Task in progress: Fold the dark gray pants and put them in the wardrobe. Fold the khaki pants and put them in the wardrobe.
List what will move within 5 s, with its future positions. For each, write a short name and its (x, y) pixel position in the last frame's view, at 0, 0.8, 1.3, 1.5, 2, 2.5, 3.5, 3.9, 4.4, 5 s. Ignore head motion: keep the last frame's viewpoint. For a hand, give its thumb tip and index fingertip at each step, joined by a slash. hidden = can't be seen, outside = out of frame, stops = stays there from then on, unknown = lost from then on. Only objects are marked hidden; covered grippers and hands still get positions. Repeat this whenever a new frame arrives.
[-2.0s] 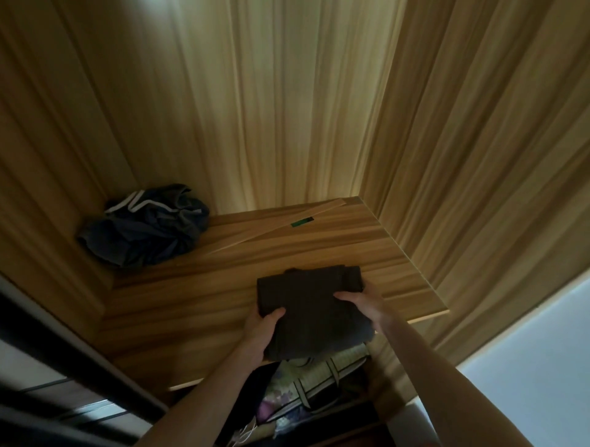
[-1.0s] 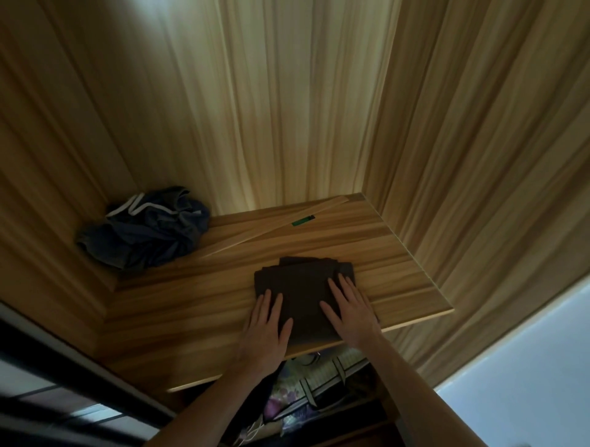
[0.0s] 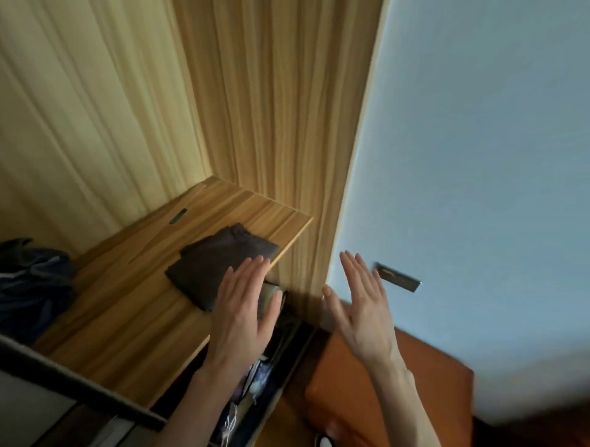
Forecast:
left hand: (277, 291)/(267, 261) outside unknown
right hand: (329, 285)/(344, 255) outside unknown

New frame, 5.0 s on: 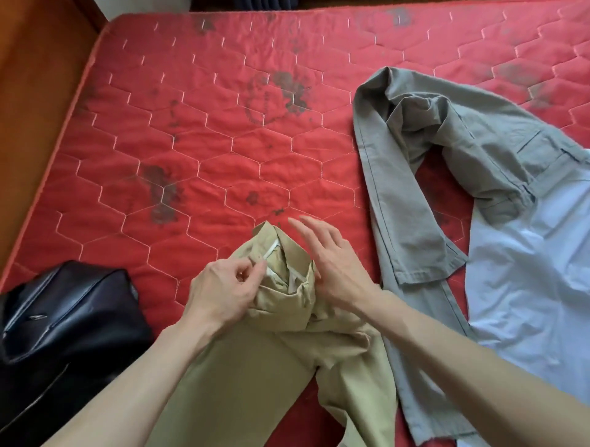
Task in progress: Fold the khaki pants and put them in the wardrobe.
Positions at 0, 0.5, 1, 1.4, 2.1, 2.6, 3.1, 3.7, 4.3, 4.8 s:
khaki pants: (277, 350) (230, 429) hidden hidden hidden hidden hidden hidden hidden hidden
left hand: (264, 260)/(247, 283) (246, 422)/(187, 386) outside unknown
right hand: (314, 271)/(293, 219) (277, 301)/(226, 274) (548, 345)/(498, 279) unknown

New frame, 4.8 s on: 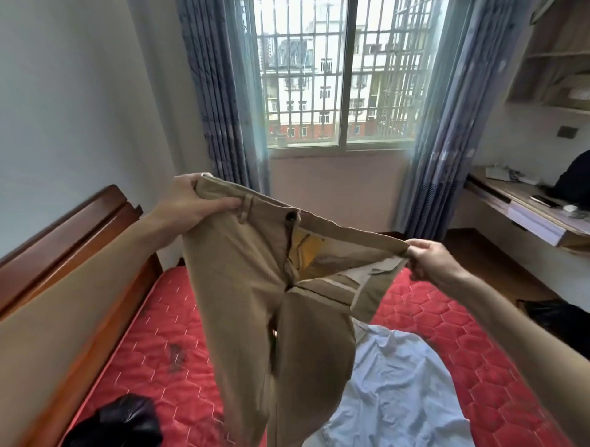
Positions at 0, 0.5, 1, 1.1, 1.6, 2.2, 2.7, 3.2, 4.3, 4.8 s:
khaki pants: (277, 313) (258, 322) (284, 306) (285, 301) (288, 313) (263, 319) (258, 303) (258, 292) (258, 320) (214, 320)
left hand: (242, 202)/(229, 197) (202, 222)/(204, 214) (206, 224)/(213, 223) (213, 220)/(215, 215) (289, 204)/(286, 203) (280, 220)/(272, 207) (228, 215)/(233, 208) (220, 194)/(219, 179) (274, 201)/(280, 201) (246, 212)/(247, 213)
right hand: (405, 254)/(395, 254) (366, 235)/(375, 236) (356, 190)/(367, 197) (353, 186)/(364, 196) (289, 195)/(301, 205) (268, 232)/(274, 201) (297, 197)/(294, 207) (285, 194)/(282, 175) (302, 307)/(335, 322) (294, 348)/(295, 354)

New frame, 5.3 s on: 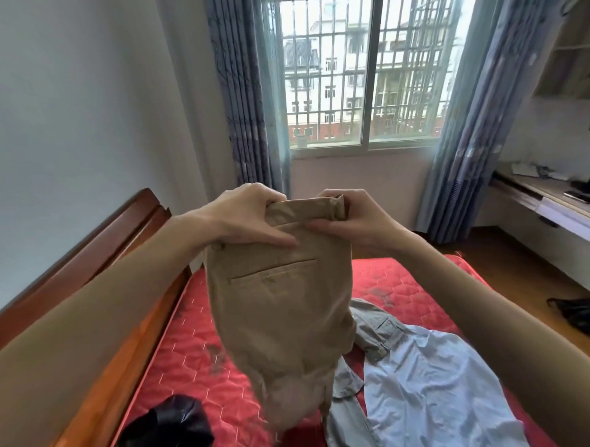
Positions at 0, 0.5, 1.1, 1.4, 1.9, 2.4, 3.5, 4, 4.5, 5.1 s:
khaki pants: (281, 313) (273, 322) (265, 212) (276, 213) (288, 330) (298, 390) (304, 418) (304, 418) (304, 421) (299, 421)
left hand: (300, 241)/(285, 231) (239, 276)/(240, 266) (220, 138)/(230, 138) (235, 182)/(246, 180) (257, 382)/(274, 361) outside outside outside outside outside
right hand: (308, 223)/(312, 218) (296, 260)/(299, 251) (286, 130)/(282, 129) (296, 181)/(295, 176) (313, 364)/(306, 358) outside outside outside outside outside

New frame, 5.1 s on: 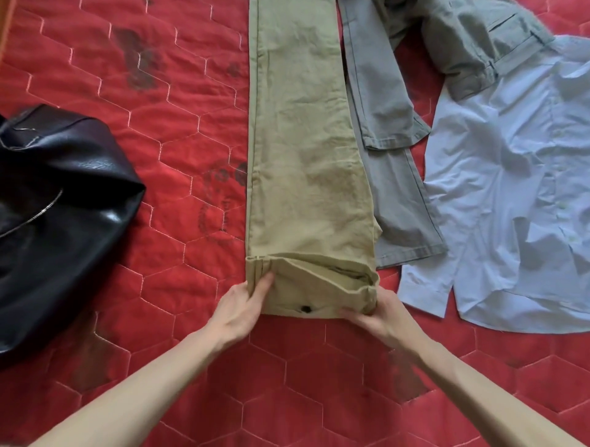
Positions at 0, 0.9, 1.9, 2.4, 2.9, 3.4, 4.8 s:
khaki pants: (306, 175) (305, 167) (304, 162) (304, 158) (307, 160) (306, 168) (288, 187)
left hand: (267, 272)/(273, 294) (269, 248)/(249, 279) (283, 257)/(277, 231) (306, 289)/(304, 249) (249, 279)/(279, 255) (243, 303)/(278, 263) (255, 278)/(253, 271)
right hand: (336, 308)/(342, 298) (361, 243)/(360, 258) (314, 261)/(329, 228) (322, 259)/(326, 227) (353, 305)/(337, 256) (352, 302)/(347, 280) (333, 245)/(340, 234)

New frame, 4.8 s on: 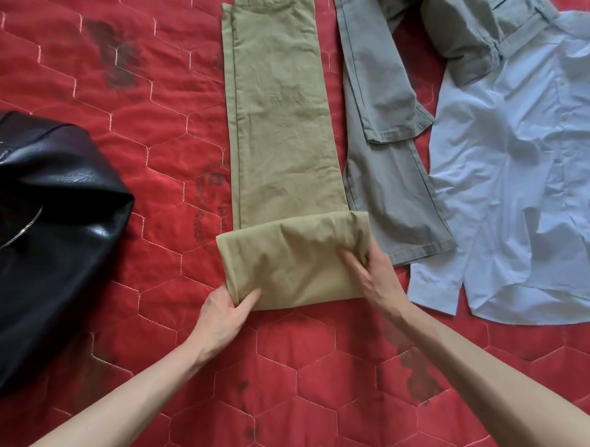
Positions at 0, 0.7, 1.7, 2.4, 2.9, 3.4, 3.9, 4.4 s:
khaki pants: (288, 189) (286, 176) (285, 173) (285, 188) (283, 236) (281, 216) (280, 212) (282, 209)
left hand: (259, 287)/(256, 280) (256, 241)/(245, 214) (268, 308)/(279, 250) (250, 306)/(282, 261) (244, 324)/(284, 307) (227, 238)/(215, 241) (224, 233)/(224, 237) (278, 262)/(276, 230)
right hand: (340, 248)/(346, 236) (332, 235)/(339, 204) (315, 271)/(329, 224) (366, 303)/(339, 273) (368, 332)/(372, 315) (351, 225)/(346, 229) (348, 215)/(348, 232) (313, 242)/(323, 213)

